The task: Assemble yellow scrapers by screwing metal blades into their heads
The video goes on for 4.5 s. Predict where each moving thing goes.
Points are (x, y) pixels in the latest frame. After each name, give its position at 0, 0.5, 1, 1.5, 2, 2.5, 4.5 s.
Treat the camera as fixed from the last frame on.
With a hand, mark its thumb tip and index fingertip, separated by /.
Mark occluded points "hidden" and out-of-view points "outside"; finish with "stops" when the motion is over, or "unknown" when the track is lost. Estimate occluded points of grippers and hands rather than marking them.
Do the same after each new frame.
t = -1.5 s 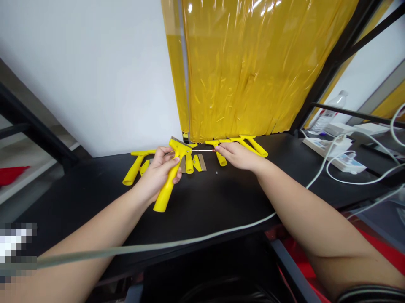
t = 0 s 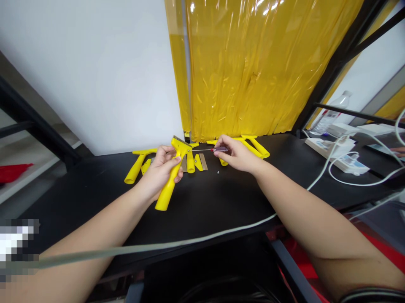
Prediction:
right hand: (214, 153)/(218, 151) (213, 146)/(218, 161) (211, 154)/(213, 152) (212, 156)/(212, 154) (212, 152)/(213, 151) (212, 148)/(215, 157) (207, 149)/(213, 156)

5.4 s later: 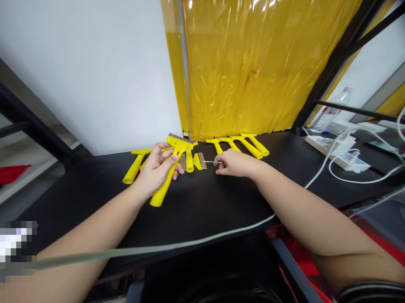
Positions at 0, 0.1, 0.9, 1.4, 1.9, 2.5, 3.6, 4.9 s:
yellow scraper with blade: (169, 170) (170, 171) (182, 190) (183, 191) (181, 193) (175, 178) (173, 178) (170, 176)
small red-handled screwdriver: (218, 162) (217, 167) (209, 154) (209, 156) (209, 155) (213, 152) (210, 156) (210, 152)
left hand: (182, 157)/(172, 150) (182, 156)/(174, 150) (202, 172)/(197, 166) (202, 175)/(196, 168) (202, 176)/(200, 170) (187, 160)/(177, 153) (186, 164)/(181, 155) (181, 160)/(177, 151)
right hand: (220, 172)/(218, 170) (219, 175)/(218, 174) (201, 164)/(199, 161) (199, 167)/(207, 159) (201, 168)/(206, 160) (211, 157)/(211, 154) (207, 154)/(210, 162) (207, 147)/(211, 158)

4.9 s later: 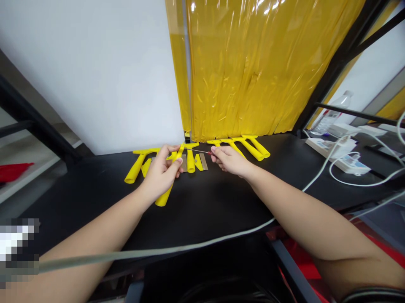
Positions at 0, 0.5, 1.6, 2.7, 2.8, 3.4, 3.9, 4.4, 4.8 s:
yellow scraper with blade: (171, 176) (171, 175) (171, 175) (167, 167) (167, 170) (193, 163) (210, 151) (211, 149) (207, 154)
small red-handled screwdriver: (211, 153) (207, 152) (209, 153) (208, 158) (213, 148) (198, 179) (217, 149) (216, 148) (217, 151)
left hand: (183, 160)/(179, 152) (182, 160)/(177, 153) (183, 161)/(176, 156) (174, 151)/(165, 147) (172, 150)/(165, 150) (183, 152)/(179, 150) (197, 168)/(195, 163) (195, 176)/(197, 175) (195, 177)/(198, 178)
right hand: (209, 148)/(213, 159) (207, 151)/(211, 156) (208, 148)/(212, 161) (208, 160)/(208, 166) (214, 156)/(212, 159) (192, 188)/(197, 175) (214, 156)/(216, 157) (215, 153)/(214, 151) (208, 159)/(210, 158)

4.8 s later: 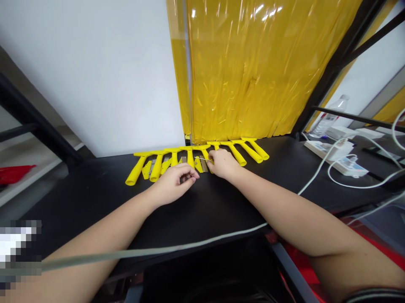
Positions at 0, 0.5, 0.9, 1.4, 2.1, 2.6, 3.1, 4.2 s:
small red-handled screwdriver: (217, 153) (218, 157) (219, 159) (219, 158) (203, 171) (203, 170) (205, 167) (204, 181)
yellow scraper handle: (190, 157) (190, 157) (190, 157) (190, 157) (190, 157) (190, 157) (190, 156) (182, 142)
yellow clamp plate: (198, 165) (198, 165) (198, 165) (198, 165) (198, 165) (198, 165) (199, 164) (197, 175)
left hand: (195, 179)/(198, 180) (203, 177)/(206, 171) (215, 173)/(217, 170) (207, 169)/(211, 167) (190, 168)/(193, 163) (194, 173)/(195, 170) (191, 166)/(191, 161) (173, 148)/(174, 142)
right hand: (208, 161)/(209, 160) (219, 161)/(217, 158) (219, 164)/(218, 161) (218, 163)/(219, 160) (204, 172)/(201, 172) (202, 174)/(201, 171) (202, 173)/(203, 170) (205, 186)/(206, 185)

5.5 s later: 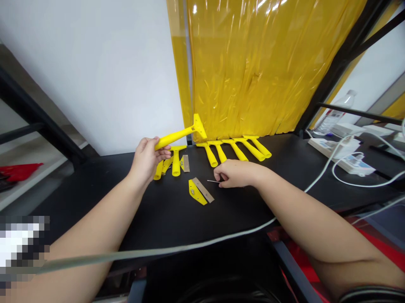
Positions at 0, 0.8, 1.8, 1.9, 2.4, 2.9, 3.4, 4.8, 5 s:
yellow scraper handle: (180, 135) (161, 134) (199, 166) (199, 166) (195, 164) (191, 159) (191, 162) (192, 168) (192, 168)
metal scraper blade: (203, 190) (200, 186) (202, 187) (202, 187) (205, 187) (211, 183) (217, 148) (210, 164) (207, 164)
left hand: (161, 138)/(156, 143) (176, 161)/(173, 144) (192, 193)/(193, 185) (192, 193)/(193, 185) (192, 187)/(184, 180) (192, 173)/(187, 169) (184, 175)/(187, 166) (185, 176)/(197, 158) (186, 176)/(200, 159)
right hand: (222, 185)/(221, 183) (210, 203)/(200, 200) (216, 193)/(209, 195) (216, 193)/(209, 194) (218, 190)/(207, 188) (213, 186)/(210, 186) (217, 148)/(212, 150) (207, 170)/(212, 165) (209, 169)/(209, 165)

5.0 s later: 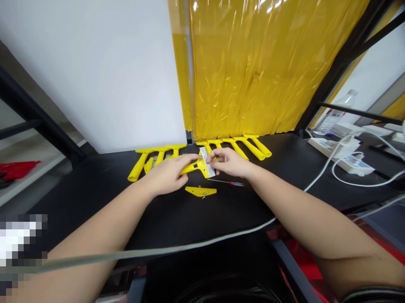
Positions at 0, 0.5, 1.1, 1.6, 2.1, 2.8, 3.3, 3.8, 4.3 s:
yellow scraper handle: (192, 167) (194, 167) (191, 166) (184, 165) stops
metal scraper blade: (207, 162) (208, 163) (202, 162) (196, 159) stops
yellow clamp plate: (201, 192) (201, 192) (201, 192) (201, 192) (201, 192) (201, 192) (199, 191) (201, 188) (206, 175)
left hand: (186, 175)/(200, 158) (190, 173)/(204, 161) (190, 170)/(200, 160) stops
right hand: (209, 168)/(209, 163) (209, 168)/(210, 156) (208, 169)/(209, 164) (209, 196)/(201, 195) (208, 197)/(206, 198) (212, 185)/(208, 186) (204, 195)/(201, 192) (213, 189)/(207, 192) (211, 171)/(204, 171)

